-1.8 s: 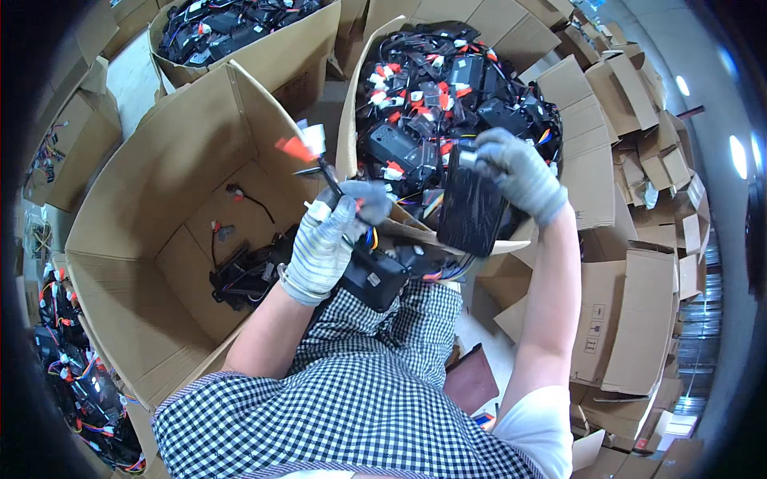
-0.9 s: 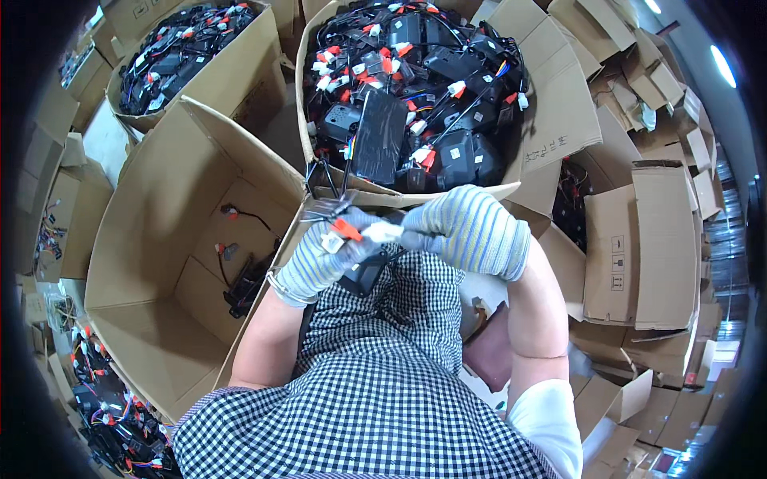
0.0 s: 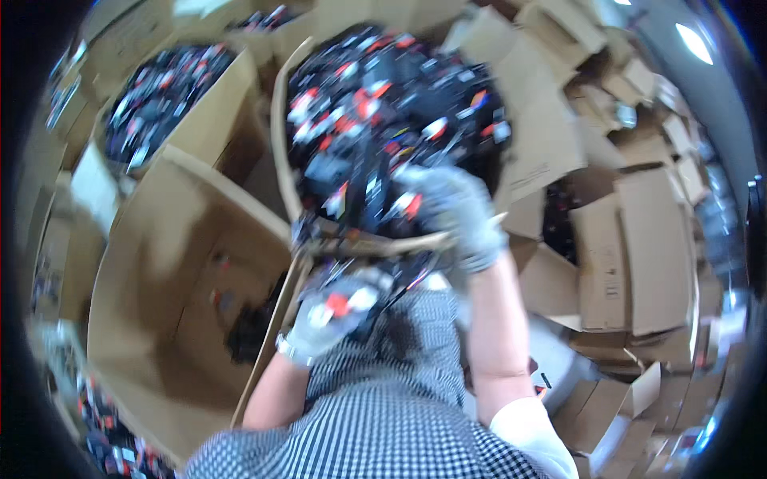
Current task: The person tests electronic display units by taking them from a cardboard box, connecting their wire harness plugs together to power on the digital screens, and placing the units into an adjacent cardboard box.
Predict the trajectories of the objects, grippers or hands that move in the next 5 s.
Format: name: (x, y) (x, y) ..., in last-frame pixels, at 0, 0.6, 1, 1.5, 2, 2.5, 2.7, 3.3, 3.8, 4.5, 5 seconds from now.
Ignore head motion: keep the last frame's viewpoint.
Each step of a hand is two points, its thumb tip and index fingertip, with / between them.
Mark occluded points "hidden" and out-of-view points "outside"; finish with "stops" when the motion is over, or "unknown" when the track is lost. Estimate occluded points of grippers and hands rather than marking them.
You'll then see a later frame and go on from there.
black display unit with wire harness: (366, 314) (380, 304) (391, 296) (408, 284) (393, 284) (386, 282) (401, 281) (438, 278) (436, 268) (157, 362) (212, 324)
black display unit with wire harness: (369, 182) (368, 183) hidden hidden hidden hidden hidden hidden hidden (198, 323) (218, 321)
black display unit with wire harness: (441, 205) (446, 201) (320, 151) (463, 172) (436, 189) (430, 187) (428, 198) (425, 211) (421, 204) (269, 313) (222, 321)
test power cable with white plug: (401, 175) (279, 205) (415, 103) (498, 69) (333, 253) (379, 245) (371, 267) (372, 287) (377, 285) (456, 262) (391, 199)
left hand: (360, 312)/(365, 298) (364, 313)/(375, 310) (404, 350)/(417, 335) (354, 321)/(375, 300) (253, 246)/(260, 203) (315, 261)/(309, 242) (343, 265)/(341, 240) (349, 287)/(361, 266) (354, 280)/(369, 268) unknown
right hand: (391, 215)/(384, 203) (280, 204)/(283, 223) (438, 125)/(396, 106) (501, 77)/(479, 77) (340, 255)/(349, 250) (397, 243)/(383, 266) (393, 261)/(378, 289) (390, 282)/(376, 308) (386, 289)/(375, 304) (468, 264)/(445, 274) (384, 204)/(384, 204)

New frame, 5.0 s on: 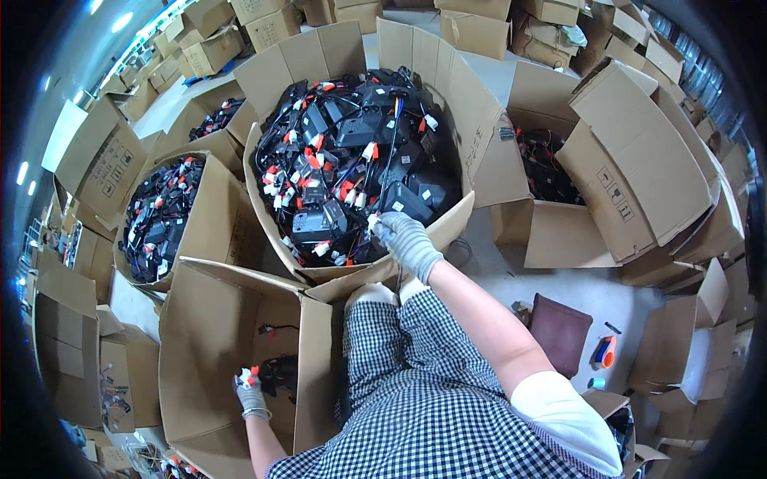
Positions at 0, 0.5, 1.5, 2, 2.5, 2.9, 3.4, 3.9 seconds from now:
black display unit with wire harness: (407, 204) (407, 204) (426, 183) (425, 204) (420, 202) (424, 186) (326, 227) (324, 225)
test power cable with white plug: (374, 222) (361, 236) (466, 230) (427, 261) (435, 307) (432, 324) (403, 298) (373, 156)
left hand: (245, 376)/(245, 379) (282, 381)/(280, 385) (407, 277)/(409, 251) (409, 277)/(407, 254) (433, 300)/(432, 270) (440, 202)/(436, 201) (363, 279)/(347, 250) (373, 286)/(378, 272)
right hand: (369, 228)/(372, 228) (367, 239)/(372, 232) (471, 241)/(451, 250) (442, 256)/(437, 279) (449, 300)/(442, 313) (438, 328)/(436, 336) (415, 300)/(414, 310) (370, 158)/(376, 159)

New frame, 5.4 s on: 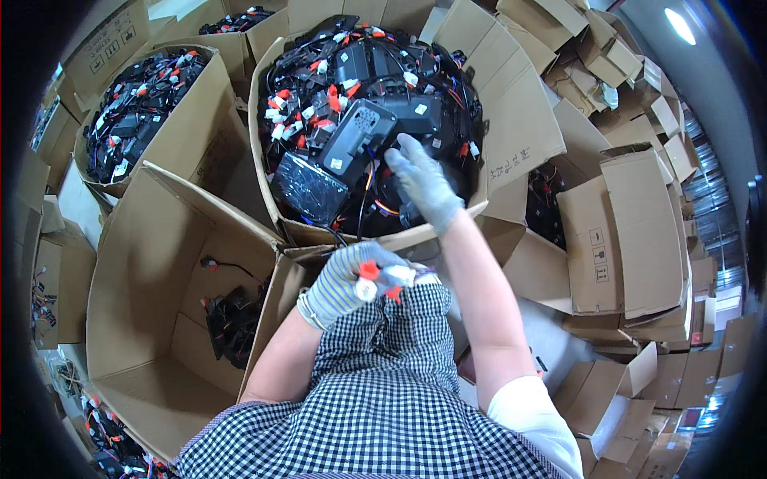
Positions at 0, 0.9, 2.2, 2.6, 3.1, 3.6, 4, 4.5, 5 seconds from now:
black display unit with wire harness: (309, 188) (306, 176) (333, 183) (324, 204) (303, 191) (315, 195) (314, 196) (344, 208) (326, 192)
black display unit with wire harness: (357, 141) (316, 199) (353, 209) (352, 220) (328, 207) (338, 212) (337, 213) (365, 227) (352, 212)
black display unit with wire harness: hidden hidden (466, 129) (470, 179) (461, 190) (468, 199) (463, 201) (484, 211) (468, 194)
test power cable with white plug: (410, 277) (414, 261) (449, 265) (489, 257) (472, 265) (457, 284) (447, 292) (408, 292) (399, 307)
left hand: (399, 290)/(399, 269) (346, 287)/(341, 267) (432, 255)/(460, 229) (419, 257)/(426, 248) (382, 288)/(384, 285) (374, 290)/(390, 288) (374, 286)/(376, 273) (399, 293)/(404, 282) (396, 302)/(400, 293)
right hand: (385, 159)/(394, 146) (421, 271)/(419, 265) (461, 270)/(446, 264) (500, 261)/(476, 263) (481, 271)/(465, 278) (464, 290)/(452, 288) (452, 299)/(443, 296) (423, 297)/(420, 292) (455, 218)/(458, 201)

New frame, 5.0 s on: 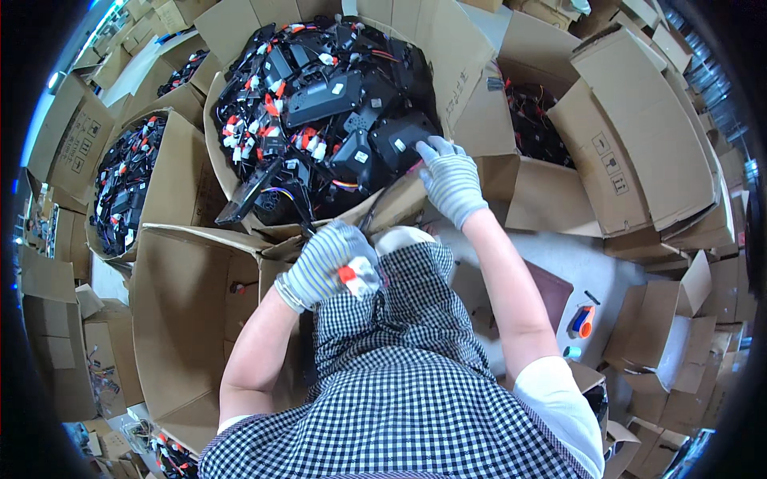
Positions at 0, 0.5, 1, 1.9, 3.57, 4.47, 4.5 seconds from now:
black display unit with wire harness: (251, 193) (217, 206) (183, 326) (251, 327) hidden hidden hidden
black display unit with wire harness: (279, 201) (260, 201) (183, 349) (252, 340) hidden hidden hidden
black display unit with wire harness: (404, 141) (417, 98) (127, 277) (249, 320) hidden hidden hidden
black display unit with wire harness: hidden hidden hidden hidden (285, 214) (346, 248) (347, 249)
test power cable with white plug: (374, 278) (323, 314) (164, 385) (533, 190) (457, 294) (404, 342) (403, 338)
left hand: (369, 273)/(372, 263) (351, 300)/(349, 277) (131, 418)/(119, 375) (236, 254)/(226, 245) (422, 296)/(426, 274) (387, 349)/(399, 338) (387, 351)/(397, 339)
right hand: (422, 170)/(419, 152) (451, 125)/(443, 113) (252, 394)/(223, 365) (484, 191)/(469, 174) (464, 301)/(459, 295) (419, 333)/(413, 330) (423, 323)/(417, 320)

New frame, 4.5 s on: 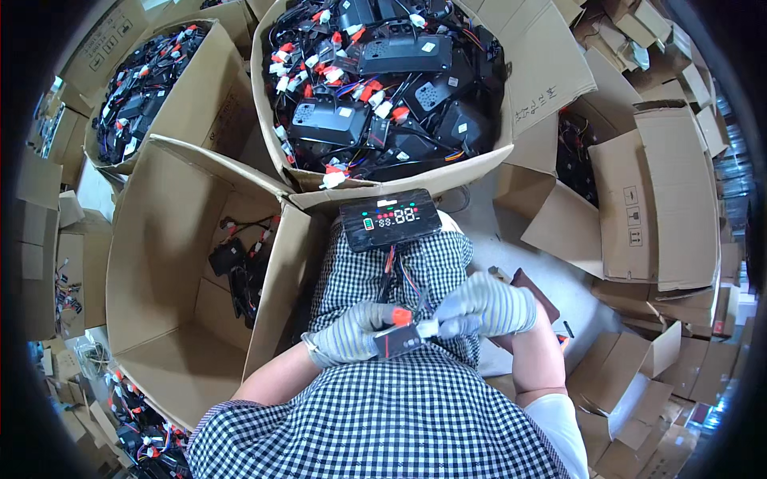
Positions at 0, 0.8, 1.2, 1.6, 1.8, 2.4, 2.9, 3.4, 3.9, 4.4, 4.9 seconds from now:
black display unit with wire harness: (389, 220) (386, 232) (346, 240) (353, 228) (352, 232) (359, 232) hidden hidden hidden (357, 253) (354, 276)
black display unit with wire harness: (461, 125) (419, 137) (403, 206) (403, 195) (405, 208) (404, 206) (379, 201) (382, 200) (389, 212) (369, 223) (366, 230)
black display unit with wire harness: hidden hidden hidden hidden hidden hidden hidden (408, 140) (408, 140) (388, 160) (370, 176)
test power cable with white plug: (428, 328) (395, 198) (448, 244) (384, 249) (404, 287) (423, 331) (426, 348) (469, 127) (443, 127) (378, 210) (415, 202)
left hand: (407, 338)/(417, 327) (331, 274)/(334, 240) (307, 251)/(321, 194) (364, 262)/(365, 246) (382, 294)/(377, 279) (399, 334)/(400, 317) (404, 357)/(409, 331) (322, 262)/(309, 265) (352, 275)/(342, 257) (295, 203)/(302, 161) (285, 234)/(309, 191)
right hand: (454, 317)/(444, 312) (403, 219)/(399, 211) (451, 255)/(425, 263) (401, 265)/(405, 255) (417, 299)/(419, 287) (435, 225)/(427, 205) (417, 242)/(407, 223) (471, 148)/(465, 140) (444, 139)/(445, 135) (392, 214)/(383, 197) (424, 217)/(398, 231)

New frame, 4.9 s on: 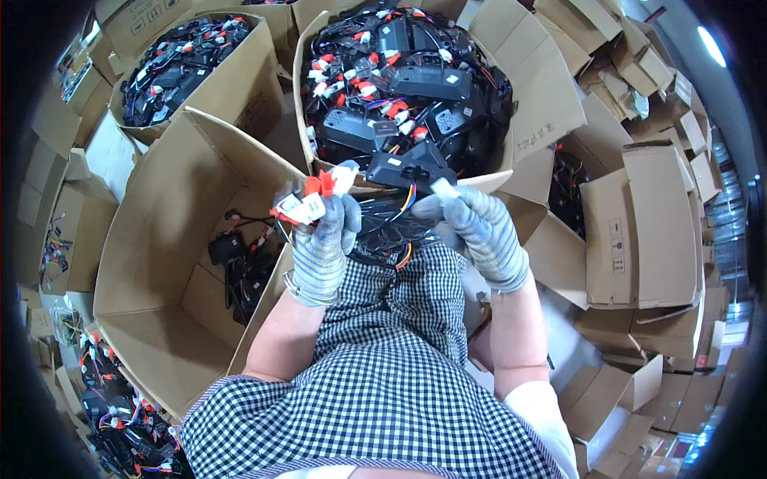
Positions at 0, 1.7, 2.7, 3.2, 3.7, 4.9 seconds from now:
black display unit with wire harness: (381, 248) (392, 235) (367, 246) (192, 269) (234, 251) (239, 250)
black display unit with wire harness: (386, 223) (404, 221) (394, 228) (193, 255) (230, 246) (241, 241)
black display unit with wire harness: (407, 168) (420, 182) (392, 173) (194, 241) (228, 242) (242, 226)
black display unit with wire harness: (430, 83) (430, 83) (430, 83) (430, 83) (430, 83) (409, 119)
test power cable with white plug: (443, 189) (430, 303) (503, 244) (450, 139) (405, 134) (406, 194)
left hand: (335, 196)/(351, 174) (406, 297)/(417, 278) (225, 176)/(238, 178) (150, 185)/(158, 187) (251, 263)/(245, 253) (383, 180)/(391, 172)
right hand: (451, 199)/(424, 215) (442, 201)/(429, 191) (508, 263)/(478, 257) (448, 153)/(452, 138) (417, 145)/(419, 144) (399, 208)/(400, 193)

